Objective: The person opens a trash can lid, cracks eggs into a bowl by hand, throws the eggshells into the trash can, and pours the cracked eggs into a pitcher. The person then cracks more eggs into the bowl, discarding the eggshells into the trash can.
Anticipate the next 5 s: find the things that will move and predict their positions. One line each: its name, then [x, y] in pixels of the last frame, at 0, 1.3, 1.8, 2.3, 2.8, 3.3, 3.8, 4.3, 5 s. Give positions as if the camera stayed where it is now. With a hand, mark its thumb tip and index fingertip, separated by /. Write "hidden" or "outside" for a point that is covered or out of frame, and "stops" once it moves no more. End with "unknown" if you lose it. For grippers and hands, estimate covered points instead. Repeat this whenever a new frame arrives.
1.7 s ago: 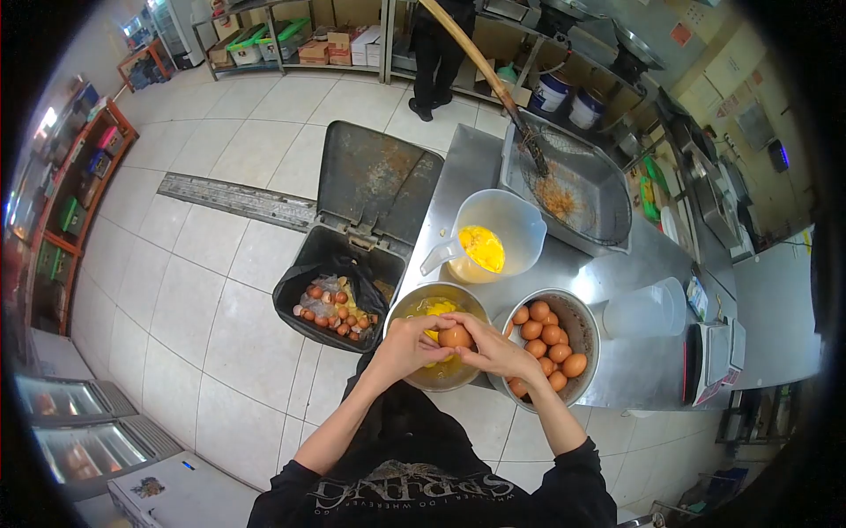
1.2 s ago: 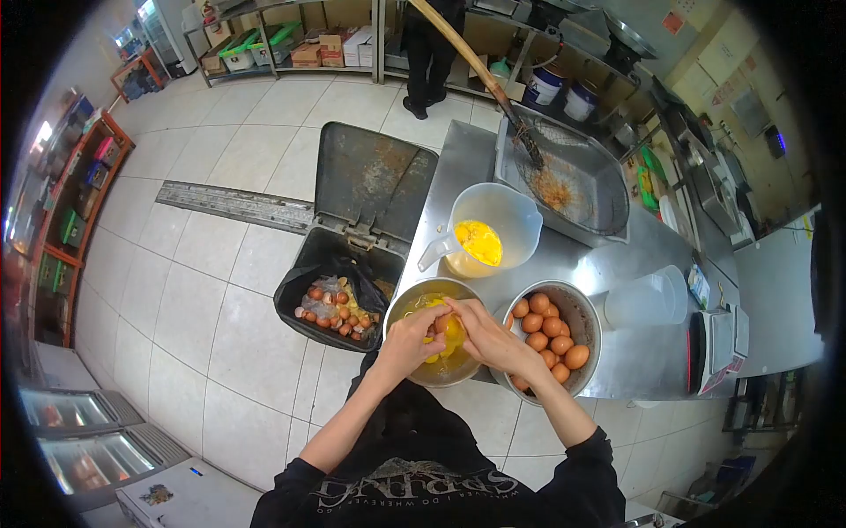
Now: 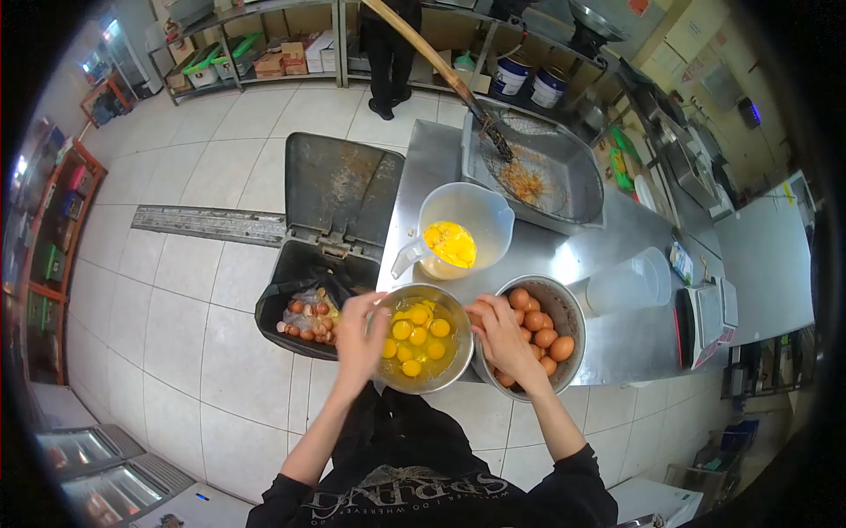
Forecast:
stainless steel mixing bowl: [420, 338] [421, 345] [493, 289] [528, 195] [515, 196] [547, 209] [389, 339] [414, 328] [418, 332]
brown egg: hidden hidden hidden hidden hidden hidden [569, 343] [557, 351] [481, 316]
left hand: [385, 310]/[383, 291] [279, 296]/[257, 278] [254, 278]/[239, 271] [252, 282]/[236, 275] [253, 289]/[236, 283] [293, 264]/[278, 251] [322, 327]/[331, 315] [363, 329]/[364, 326] [422, 316]/[424, 295]
right hand: [474, 324]/[471, 302] [425, 383]/[423, 376] [528, 344]/[518, 329] [555, 234]/[545, 231] [548, 238]/[572, 201] [532, 255]/[523, 254] [431, 375]/[428, 374] [555, 359]/[548, 344] [473, 321]/[474, 293]

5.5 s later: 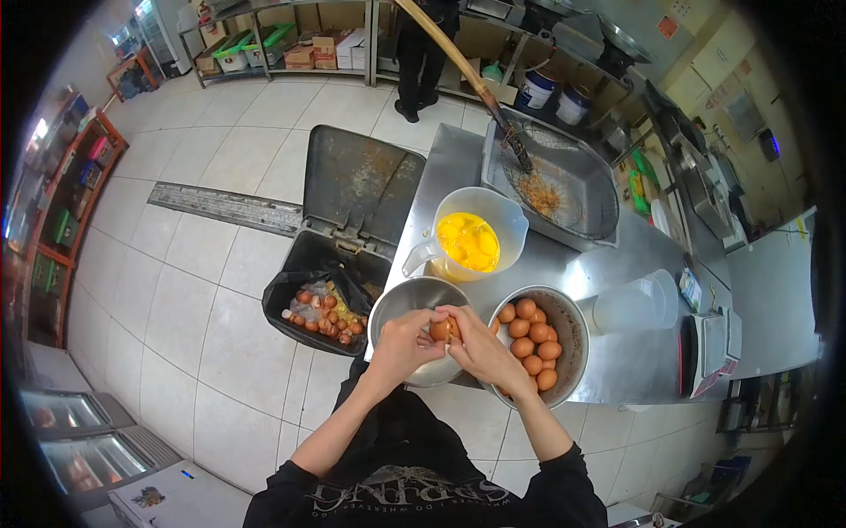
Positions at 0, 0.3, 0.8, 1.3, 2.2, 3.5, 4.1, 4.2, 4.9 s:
brown egg: hidden [552, 351] [548, 351] [485, 323] [434, 337] hidden hidden hidden hidden
brown egg: hidden hidden hidden hidden hidden [448, 328] [340, 317] [328, 309] hidden
left hand: [443, 345]/[446, 314] [439, 345]/[430, 309] [332, 311]/[311, 291] [391, 304]/[383, 284] [443, 347]/[429, 311] [438, 342]/[444, 310] [359, 327]/[338, 303] [347, 318]/[326, 292] [327, 291]/[309, 276]
right hand: [449, 341]/[443, 305] [444, 344]/[438, 304] [548, 358]/[543, 345] [483, 325]/[488, 306] [437, 350]/[433, 310] [448, 337]/[444, 300] [521, 325]/[536, 313] [515, 330]/[535, 316] [512, 324]/[537, 317]

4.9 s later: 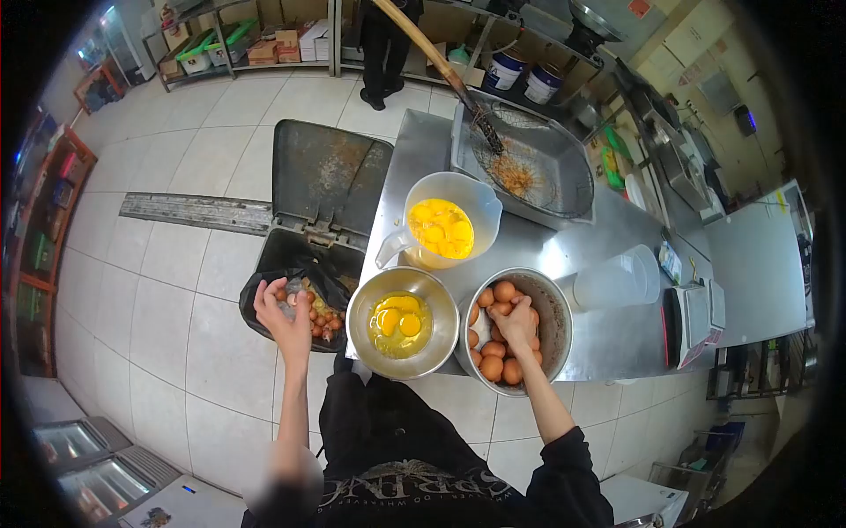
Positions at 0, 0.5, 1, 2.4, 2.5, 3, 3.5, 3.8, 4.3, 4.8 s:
brown egg: [520, 305] [500, 301] [446, 309] [383, 323] [325, 323] hidden hidden hidden hidden hidden
brown egg: hidden hidden hidden [520, 299] [520, 299] [510, 297] [462, 302] [428, 315] [404, 313] hidden
left hand: [301, 291]/[282, 277] [312, 287]/[295, 275] [442, 324]/[444, 287] [402, 337]/[382, 304] [348, 332]/[325, 302] [275, 313]/[259, 296] [354, 313]/[356, 288] [420, 327]/[424, 292] [390, 324]/[391, 300] [314, 308]/[285, 293]
right hand: [492, 308]/[517, 299] [492, 310]/[506, 291] [442, 309]/[444, 280] [443, 319]/[456, 286] [498, 291]/[516, 279] [512, 289]/[507, 285] [456, 308]/[459, 282] [429, 320]/[420, 294] [426, 329]/[406, 295] [483, 325]/[494, 306]

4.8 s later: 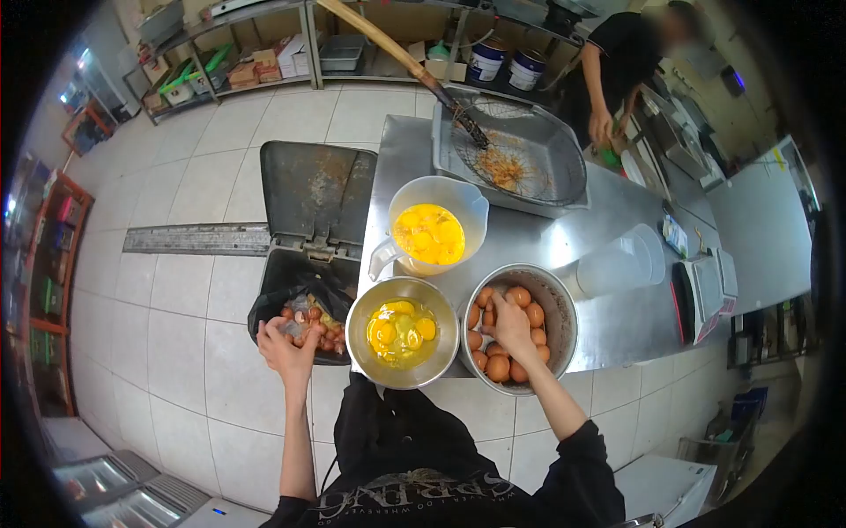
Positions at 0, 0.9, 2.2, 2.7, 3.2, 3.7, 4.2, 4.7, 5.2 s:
brown egg: [492, 317] [437, 317] hidden hidden hidden hidden hidden hidden hidden
brown egg: hidden hidden [487, 295] [460, 304] [424, 326] [391, 320] [277, 325] hidden hidden
brown egg: hidden hidden hidden hidden hidden [473, 316] [473, 316] [487, 310] [458, 303]
left hand: [314, 326]/[284, 315] [429, 334]/[428, 300] [307, 323]/[264, 301] [340, 306]/[316, 282] [419, 340]/[416, 307] [395, 334]/[393, 304] [285, 316]/[269, 308] [305, 310]/[266, 293] [398, 320]/[399, 291]
right hand: [485, 325]/[495, 304] [434, 319]/[430, 296] [479, 291]/[495, 284] [456, 313]/[455, 291] [428, 336]/[419, 300] [423, 335]/[403, 298] [385, 322]/[381, 311] [482, 306]/[489, 290] [452, 316]/[454, 289]

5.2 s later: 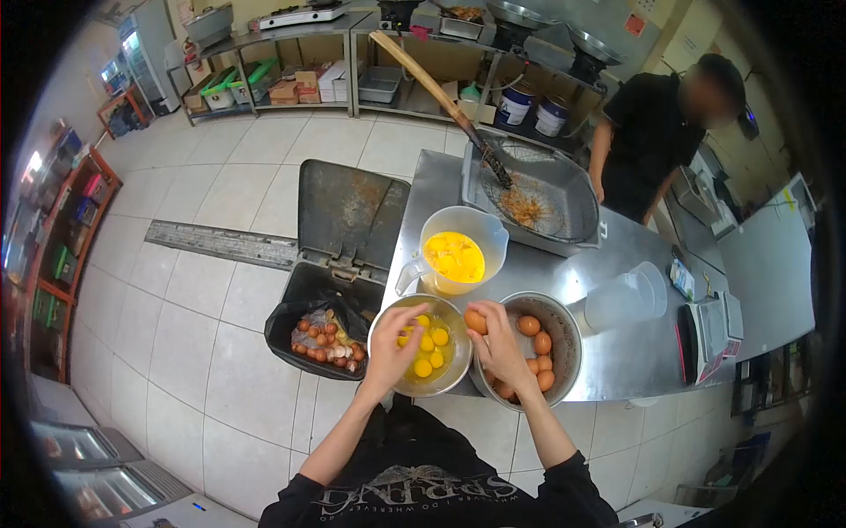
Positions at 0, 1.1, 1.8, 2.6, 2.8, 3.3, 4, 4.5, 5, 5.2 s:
brown egg: [476, 319] [388, 338] hidden hidden hidden hidden hidden hidden hidden hidden
brown egg: hidden hidden [498, 336] [449, 329] [433, 330] [410, 342] hidden hidden hidden hidden
brown egg: hidden hidden hidden hidden hidden [512, 369] [504, 320] [455, 329] [423, 330] [429, 334]
left hand: [421, 328]/[425, 302] [409, 346]/[392, 319] [336, 322]/[323, 303] [445, 341]/[447, 309] [428, 343]/[431, 313] [426, 338]/[416, 318] [328, 308]/[296, 290] [453, 339]/[452, 308] [419, 343]/[422, 324] [433, 350]/[419, 318]
right hand: [470, 330]/[473, 305] [454, 345]/[459, 318] [506, 328]/[489, 323] [453, 337]/[447, 312] [448, 340]/[438, 308] [439, 352]/[432, 330] [495, 329]/[504, 304] [460, 323]/[456, 304] [443, 346]/[430, 315] [436, 352]/[431, 316]

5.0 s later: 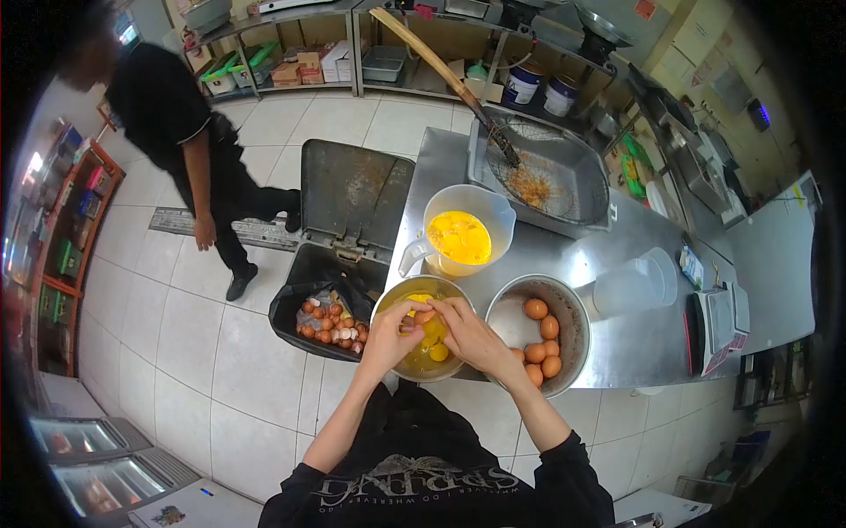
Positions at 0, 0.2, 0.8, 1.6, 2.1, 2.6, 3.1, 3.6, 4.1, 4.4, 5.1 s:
brown egg: [516, 355] [516, 355] [509, 349] [461, 312] [439, 316] [428, 312] hidden hidden hidden hidden hidden
brown egg: hidden hidden hidden [527, 326] [527, 326] [527, 326] [523, 325] [495, 306] [453, 309] [439, 316] [343, 319]
left hand: [421, 327]/[426, 307] [436, 334]/[421, 301] [320, 304]/[283, 283] [459, 328]/[460, 291] [443, 328]/[438, 301] [431, 326]/[422, 294] [339, 309]/[303, 289] [350, 298]/[321, 277] [446, 325]/[443, 292] [439, 328]/[436, 303] [362, 327]/[338, 300]
right hand: [447, 329]/[433, 298] [440, 336]/[434, 299] [508, 355]/[501, 341] [458, 308]/[454, 283] [451, 325]/[437, 295] [440, 329]/[436, 293] [524, 329]/[518, 321] [486, 312]/[495, 285] [460, 310]/[453, 287] [449, 326]/[440, 295] [505, 348]/[501, 332]

